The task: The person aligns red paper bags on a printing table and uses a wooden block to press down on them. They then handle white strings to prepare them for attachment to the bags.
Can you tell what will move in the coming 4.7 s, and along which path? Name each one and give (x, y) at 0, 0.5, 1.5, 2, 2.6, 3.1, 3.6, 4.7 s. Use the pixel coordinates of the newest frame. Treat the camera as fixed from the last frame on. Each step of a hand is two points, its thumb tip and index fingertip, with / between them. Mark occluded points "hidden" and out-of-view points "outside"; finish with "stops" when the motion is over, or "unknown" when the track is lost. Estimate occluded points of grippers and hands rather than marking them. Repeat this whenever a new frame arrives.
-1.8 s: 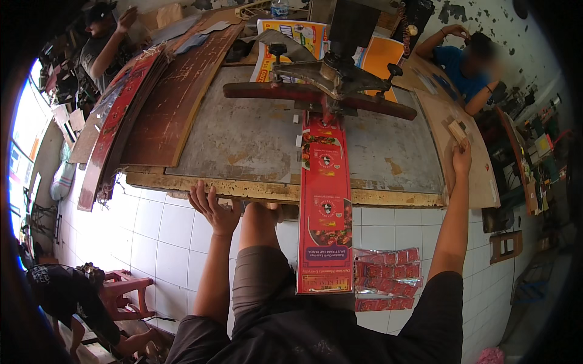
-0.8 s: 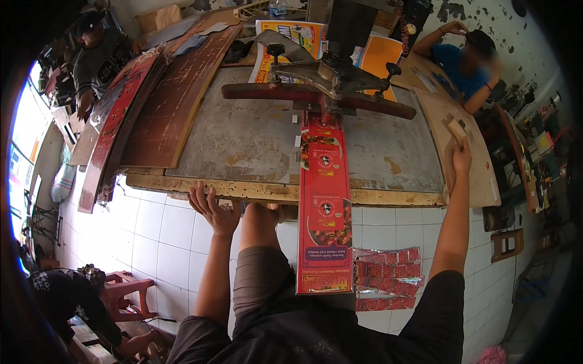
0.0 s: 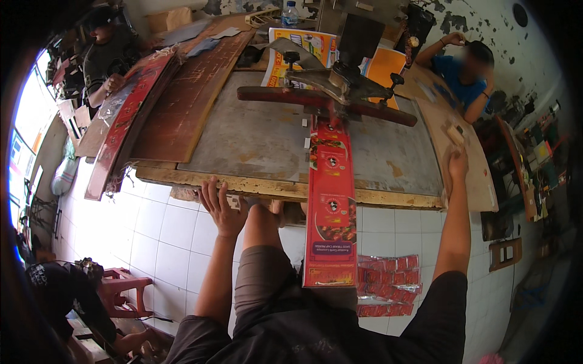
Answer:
red printed paper bags: (332, 200) (332, 200) (332, 174) stops
left hand: (237, 196)/(222, 182) (285, 259)/(276, 220) (320, 243)/(311, 196) (320, 235)/(308, 191) stops
right hand: (453, 150)/(461, 144) (384, 239)/(381, 204) (337, 249)/(352, 195) (337, 243)/(352, 191) (335, 244)/(352, 192) (335, 245)/(350, 191) (334, 244)/(350, 191) (339, 240)/(351, 189)

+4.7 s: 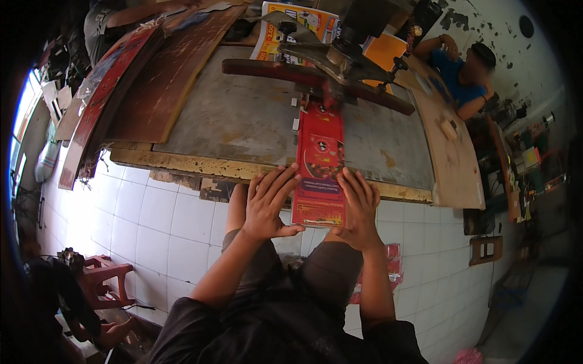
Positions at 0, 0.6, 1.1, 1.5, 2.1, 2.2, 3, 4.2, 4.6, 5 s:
left hand: (310, 225)/(296, 177) (301, 228)/(286, 175) (297, 227)/(282, 174) (295, 228)/(283, 176) (306, 229)/(292, 173) (304, 220)/(297, 172) (292, 187)/(303, 162) (299, 194)/(305, 168) (301, 195)/(306, 169) (296, 190)/(305, 170)
right hand: (328, 231)/(343, 177) (318, 232)/(339, 179) (316, 233)/(336, 179) (315, 233)/(337, 179) (315, 231)/(340, 178) (318, 218)/(342, 177) (323, 193)/(339, 170) (321, 201)/(338, 177) stops

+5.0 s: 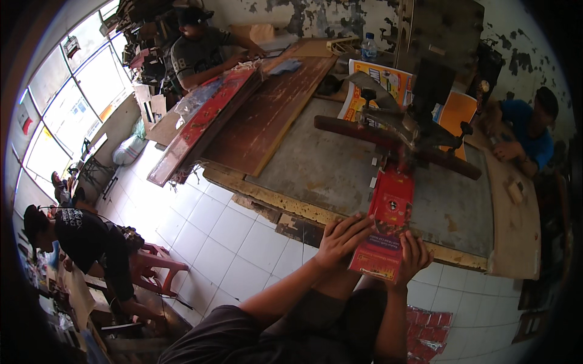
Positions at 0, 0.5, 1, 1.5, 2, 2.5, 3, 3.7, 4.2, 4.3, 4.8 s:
white string handles: hidden (371, 302) (356, 305) (350, 313) (354, 310) (365, 293) (358, 296) stops
left hand: (362, 241)/(373, 224) (361, 288)/(352, 250) (332, 280)/(340, 290) (335, 285)/(343, 289) (361, 277)/(368, 263) (354, 297)/(356, 296) (344, 303)/(348, 298) (347, 297)/(347, 294) (350, 308)/(348, 302) (353, 309)/(351, 304) (351, 310)/(344, 305)
right hand: (380, 257)/(404, 238) (378, 305)/(389, 287) (361, 315)/(358, 309) (376, 311)/(373, 297) (358, 311)/(353, 301) (376, 307)/(363, 288) (387, 295)/(374, 295) (382, 300)/(372, 296) (380, 301)/(373, 297) (380, 300)/(373, 297) (372, 302)/(367, 294)

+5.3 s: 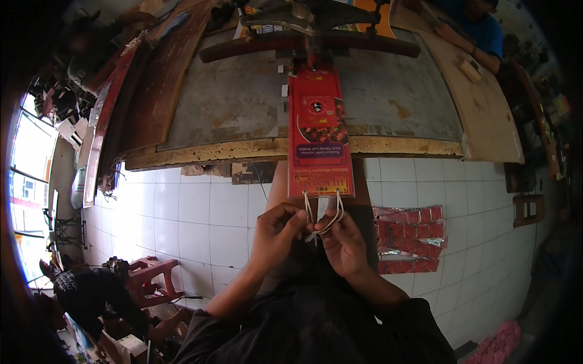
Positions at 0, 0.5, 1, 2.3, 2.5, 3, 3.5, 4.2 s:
left hand: (302, 213)/(304, 214) (307, 215)/(310, 214) (310, 227)/(307, 226) (305, 235)/(306, 232) (305, 236)/(306, 232) (299, 232)/(293, 225) (298, 216)/(304, 215) (298, 216)/(307, 211)
right hand: (339, 225)/(325, 212) (338, 229)/(330, 211) (338, 228)/(325, 207) (337, 208)/(315, 202) (335, 212)/(313, 207) (338, 217)/(317, 212) (336, 223)/(325, 218) (341, 223)/(335, 218)

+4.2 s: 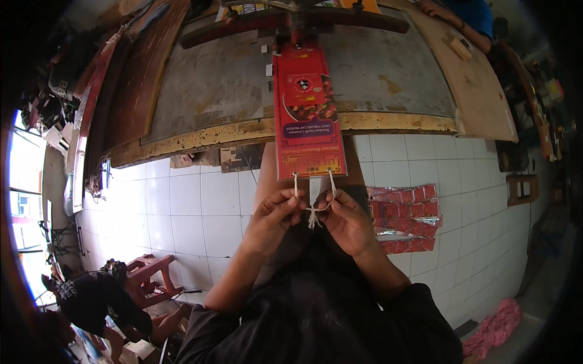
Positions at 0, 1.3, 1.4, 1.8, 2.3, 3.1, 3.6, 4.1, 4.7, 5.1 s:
left hand: (291, 199)/(300, 194) (290, 193)/(303, 193) (291, 194)/(304, 192) (291, 197)/(303, 193) (281, 196)/(296, 195) (278, 200)/(292, 202) (272, 196)/(289, 199) (268, 183)/(290, 196) (271, 182)/(289, 196) (273, 182)/(292, 194)
right hand: (335, 204)/(329, 199) (340, 207)/(330, 197) (343, 206)/(331, 193) (335, 204)/(324, 195) (349, 195)/(337, 199) (348, 194)/(333, 198) (356, 190)/(341, 196) (357, 176)/(342, 191) (353, 174)/(340, 193) (354, 174)/(335, 183)

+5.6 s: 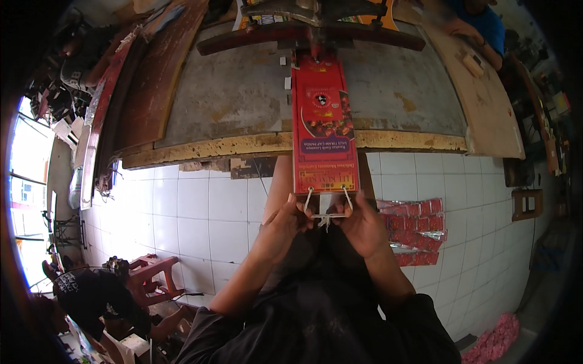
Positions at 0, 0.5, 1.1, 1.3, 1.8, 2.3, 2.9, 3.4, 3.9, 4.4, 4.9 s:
red printed paper bags: (323, 122) (323, 122) (323, 122) (323, 122) (323, 122) (323, 122) (323, 122) (323, 122) (323, 122) (323, 122) (321, 110)
small wooden block: (473, 66) (473, 66) (473, 66) (473, 66) (473, 66) (473, 66) (473, 66) (473, 66) (472, 68) (455, 96) (329, 116)
left hand: (285, 196)/(307, 204) (284, 192)/(304, 206) (297, 199)/(310, 196) (298, 201)/(308, 198) (302, 198)/(311, 175) (300, 195)/(312, 180) (271, 211)/(273, 202) (275, 174)/(271, 143) (291, 150)/(294, 127) (292, 149)/(302, 122) (292, 147)/(302, 120)
right hand: (366, 190)/(349, 208) (368, 191)/(348, 209) (343, 197)/(334, 205) (338, 199)/(330, 204) (335, 196)/(326, 187) (335, 195)/(327, 197) (365, 231)/(355, 215) (461, 68)/(471, 59) (470, 72)/(472, 64) (460, 117)/(464, 106) (351, 153)/(339, 132)

